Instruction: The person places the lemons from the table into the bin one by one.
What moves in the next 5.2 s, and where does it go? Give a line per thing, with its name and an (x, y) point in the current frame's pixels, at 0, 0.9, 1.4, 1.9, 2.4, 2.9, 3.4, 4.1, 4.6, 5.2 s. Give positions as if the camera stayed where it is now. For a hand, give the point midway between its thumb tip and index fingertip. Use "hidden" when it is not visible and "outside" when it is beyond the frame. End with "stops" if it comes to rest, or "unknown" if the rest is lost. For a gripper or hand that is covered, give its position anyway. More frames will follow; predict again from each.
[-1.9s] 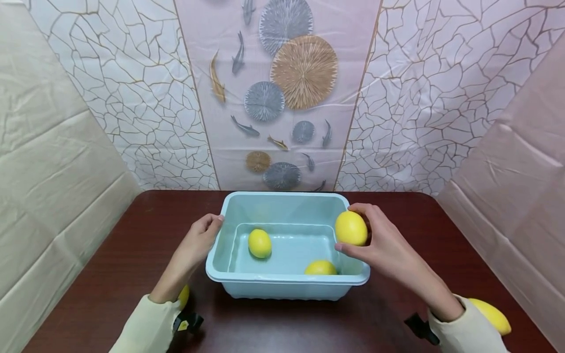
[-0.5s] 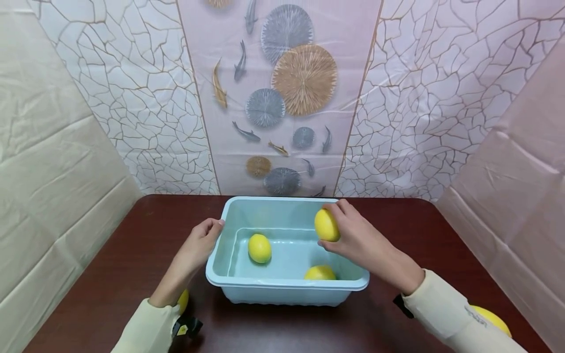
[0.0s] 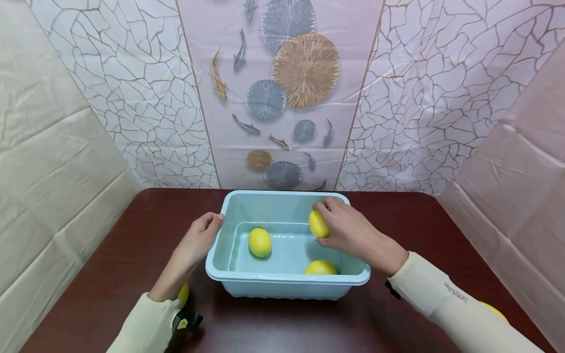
yellow lemon: (320, 224) (318, 234) (318, 240) (320, 244) stops
right hand: (321, 225) (322, 235) (319, 240) (322, 246) (321, 247) (322, 248) (320, 229) (341, 204) (354, 196) (351, 202)

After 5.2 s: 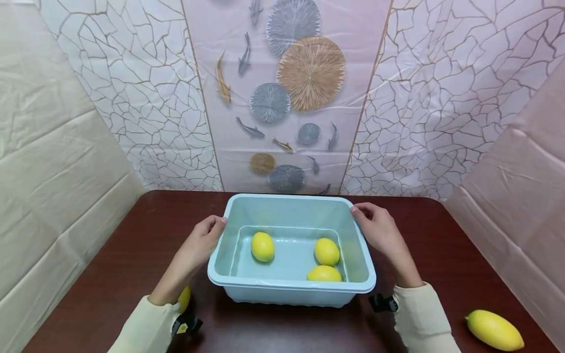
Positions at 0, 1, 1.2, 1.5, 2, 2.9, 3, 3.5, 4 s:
left hand: (234, 222) (234, 221) (235, 221) (234, 222) (224, 226) (209, 277) (207, 283) (195, 297) (194, 305)

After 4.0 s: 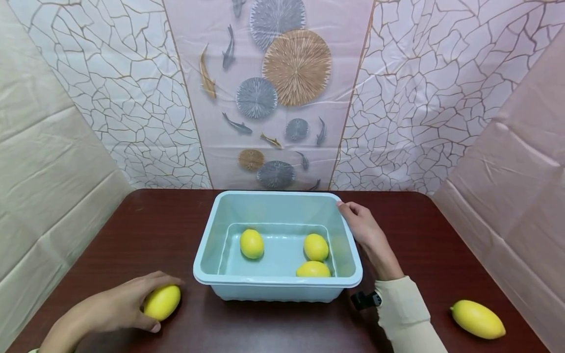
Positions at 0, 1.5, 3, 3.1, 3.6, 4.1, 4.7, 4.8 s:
yellow lemon: (162, 302) (168, 297) (171, 260) (170, 257) (176, 245) (178, 240) (191, 237) (193, 238)
left hand: (181, 305) (189, 295) (188, 256) (188, 252) (194, 240) (198, 234) (207, 233) (211, 233)

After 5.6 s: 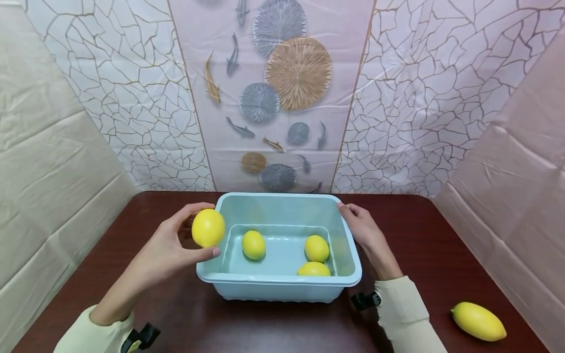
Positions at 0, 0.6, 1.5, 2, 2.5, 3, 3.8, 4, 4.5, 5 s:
yellow lemon: (208, 228) (219, 228) (232, 233) (236, 239) (240, 242) (248, 247) (246, 262) (244, 264) (240, 269) (240, 269)
left hand: (225, 228) (233, 230) (245, 236) (248, 241) (251, 245) (258, 250) (251, 259) (250, 260) stops

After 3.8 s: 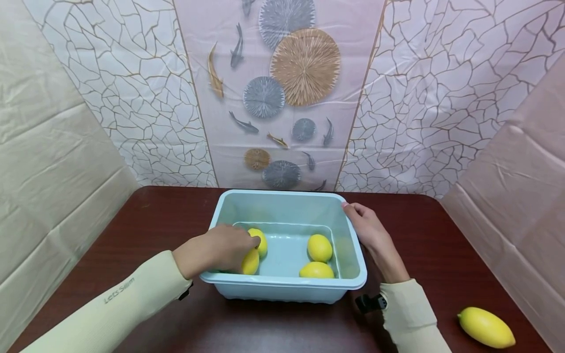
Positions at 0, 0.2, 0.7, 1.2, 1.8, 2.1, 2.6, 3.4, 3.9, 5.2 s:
left hand: (253, 258) (252, 260) (250, 263) (254, 264) (250, 259) (252, 261) (253, 238) (225, 205) (224, 207) (230, 211)

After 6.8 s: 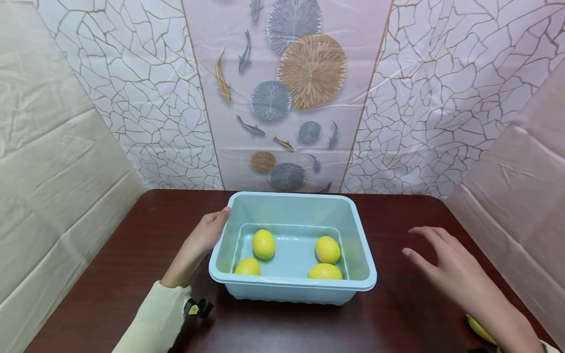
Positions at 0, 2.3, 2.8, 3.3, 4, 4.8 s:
elongated yellow lemon: (484, 329) hidden (466, 323) (464, 322) (460, 309) (452, 295)

